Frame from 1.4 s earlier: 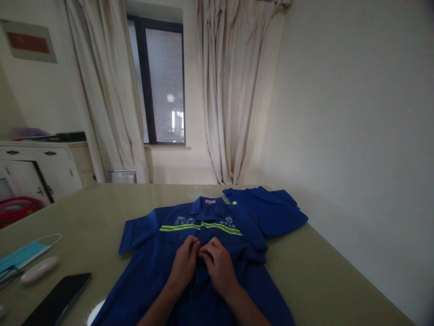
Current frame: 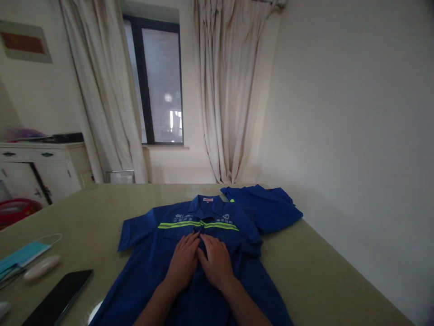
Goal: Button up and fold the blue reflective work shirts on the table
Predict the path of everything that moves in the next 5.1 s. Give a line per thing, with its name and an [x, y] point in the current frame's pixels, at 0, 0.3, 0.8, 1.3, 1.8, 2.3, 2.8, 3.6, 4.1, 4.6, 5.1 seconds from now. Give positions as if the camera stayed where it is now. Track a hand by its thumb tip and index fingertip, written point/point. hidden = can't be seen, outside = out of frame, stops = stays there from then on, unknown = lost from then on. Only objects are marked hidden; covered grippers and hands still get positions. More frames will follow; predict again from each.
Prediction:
blue work shirt with reflective stripes and two chest logos: [198, 264] [199, 272] [197, 277] [196, 279] [194, 281] [194, 281] [195, 281] [197, 280] [197, 278] [196, 278] [196, 282]
left hand: [194, 251]/[202, 240] [201, 271]/[204, 257] [199, 238]/[201, 241] [198, 234]/[199, 238] [199, 233]/[200, 239] [199, 235]/[199, 238] [198, 233]/[198, 233] [202, 241]/[211, 239] [199, 249]/[200, 241] [176, 231]/[177, 225] [197, 251]/[198, 241]
right hand: [199, 249]/[199, 236] [204, 243]/[202, 246] [204, 241]/[203, 246] [201, 239]/[200, 244] [201, 237]/[201, 243] [200, 240]/[198, 243] [202, 238]/[199, 239] [215, 232]/[212, 218] [237, 221]/[235, 216] [228, 221]/[229, 213] [224, 233]/[216, 226]

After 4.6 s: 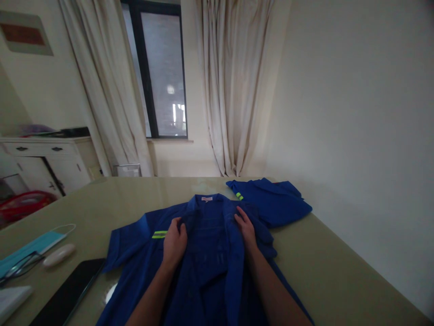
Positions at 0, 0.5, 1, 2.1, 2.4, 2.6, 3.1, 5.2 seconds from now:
blue work shirt with reflective stripes and two chest logos: [203, 268] [203, 278] [207, 322] [132, 244] [120, 238] stops
blue work shirt with reflective stripes and one chest logo: [273, 200] [273, 200] [273, 200] [273, 200] [273, 200] [273, 202] [266, 240] [254, 278]
left hand: [183, 223]/[184, 218] [204, 243]/[205, 233] [201, 293]/[212, 283] [172, 208]/[171, 195] [194, 250]/[191, 231] [175, 243]/[174, 229] [185, 245]/[183, 231] [223, 305]/[227, 286]
right hand: [235, 215]/[235, 207] [231, 226]/[223, 220] [234, 254]/[226, 248] [275, 240]/[270, 234] [266, 235]/[266, 220] [264, 227]/[265, 215] [249, 276]/[241, 269] [311, 272]/[297, 268]

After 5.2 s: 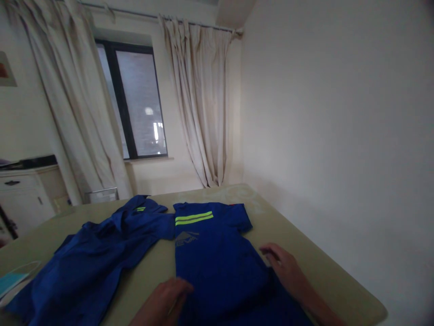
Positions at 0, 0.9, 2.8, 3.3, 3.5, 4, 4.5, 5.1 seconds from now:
blue work shirt with reflective stripes and one chest logo: [220, 267] [218, 256] [214, 246] [187, 259] [190, 260] [182, 260] [197, 250] [200, 238]
left hand: [195, 297]/[201, 283] [204, 238]/[208, 236] [200, 226]/[202, 229] unknown
right hand: [264, 252]/[257, 253] [224, 215]/[227, 218] [218, 225]/[215, 228] [251, 212]/[251, 210] [244, 214]/[251, 208] [226, 249]/[230, 232] [243, 220]/[240, 213] [210, 235]/[212, 223]

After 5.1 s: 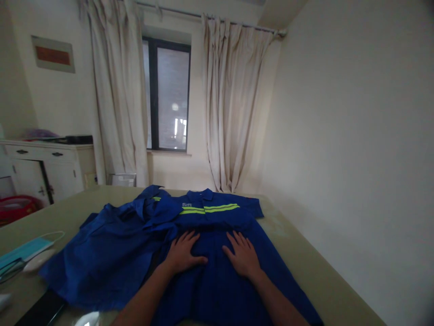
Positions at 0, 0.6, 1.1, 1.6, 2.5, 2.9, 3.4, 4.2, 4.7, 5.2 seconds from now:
blue work shirt with reflective stripes and one chest logo: [214, 249] [212, 269] [209, 255] [211, 253] [207, 254] stops
left hand: [205, 262]/[200, 236] [183, 259]/[183, 257] [133, 209]/[131, 204] [214, 273]/[211, 251] [193, 257]/[199, 258] [187, 246]/[193, 243] [196, 250]/[204, 251] [207, 264]/[208, 266] [206, 265]/[208, 264] [207, 262]/[205, 267]
right hand: [224, 247]/[227, 234] [233, 293]/[238, 268] [231, 282]/[234, 260] [224, 256]/[228, 241] [217, 276]/[212, 266] [201, 301]/[204, 297] [210, 263]/[217, 271] [210, 269]/[209, 267] [208, 270]/[212, 272] [209, 269]/[213, 270]

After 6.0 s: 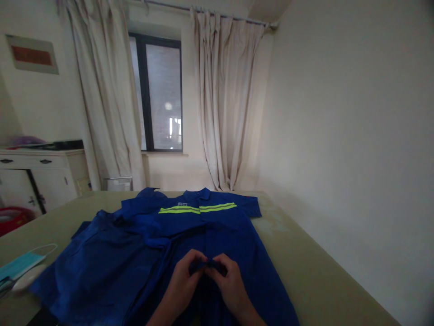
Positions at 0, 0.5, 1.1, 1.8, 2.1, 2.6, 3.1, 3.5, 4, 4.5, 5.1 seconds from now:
blue work shirt with reflective stripes and one chest logo: [206, 252] [205, 250] [204, 250] [206, 250] [206, 250] [208, 249] [210, 251] [210, 252] [209, 252] [209, 253] [212, 262]
left hand: [204, 266]/[206, 263] [202, 269]/[206, 267] [204, 266]/[205, 263] [204, 267]/[206, 265] [213, 287]/[212, 295] [210, 281]/[216, 270] [209, 257]/[212, 260] [219, 262]/[216, 271] [213, 253]/[215, 263] [212, 261]/[218, 264] [220, 288]/[217, 296]
right hand: [205, 265]/[208, 268] [205, 268]/[211, 272] [206, 270]/[205, 265] [205, 265]/[207, 264] [224, 244]/[223, 245] [213, 268]/[213, 261] [227, 259]/[223, 255] [223, 272]/[219, 264] [216, 262]/[214, 267] [220, 259]/[218, 259] [227, 262]/[218, 249]

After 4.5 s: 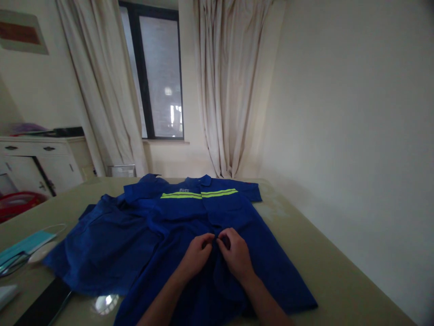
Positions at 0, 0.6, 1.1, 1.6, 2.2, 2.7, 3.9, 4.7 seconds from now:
blue work shirt with reflective stripes and one chest logo: [210, 235] [213, 243] [213, 244] [213, 244] [212, 245] [212, 245] [216, 248] [210, 261]
left hand: [212, 242]/[219, 245] [220, 265]/[217, 272] [219, 236]/[214, 234] [217, 235]/[213, 236] [214, 234]/[212, 233] [215, 236]/[213, 232] [212, 243]/[220, 233] [206, 293]/[210, 264]
right hand: [220, 240]/[218, 241] [227, 243]/[219, 231] [224, 241]/[216, 241] [218, 238]/[215, 237] [215, 239]/[212, 237] [216, 238]/[212, 239] [225, 230]/[222, 232] [210, 239]/[207, 236]

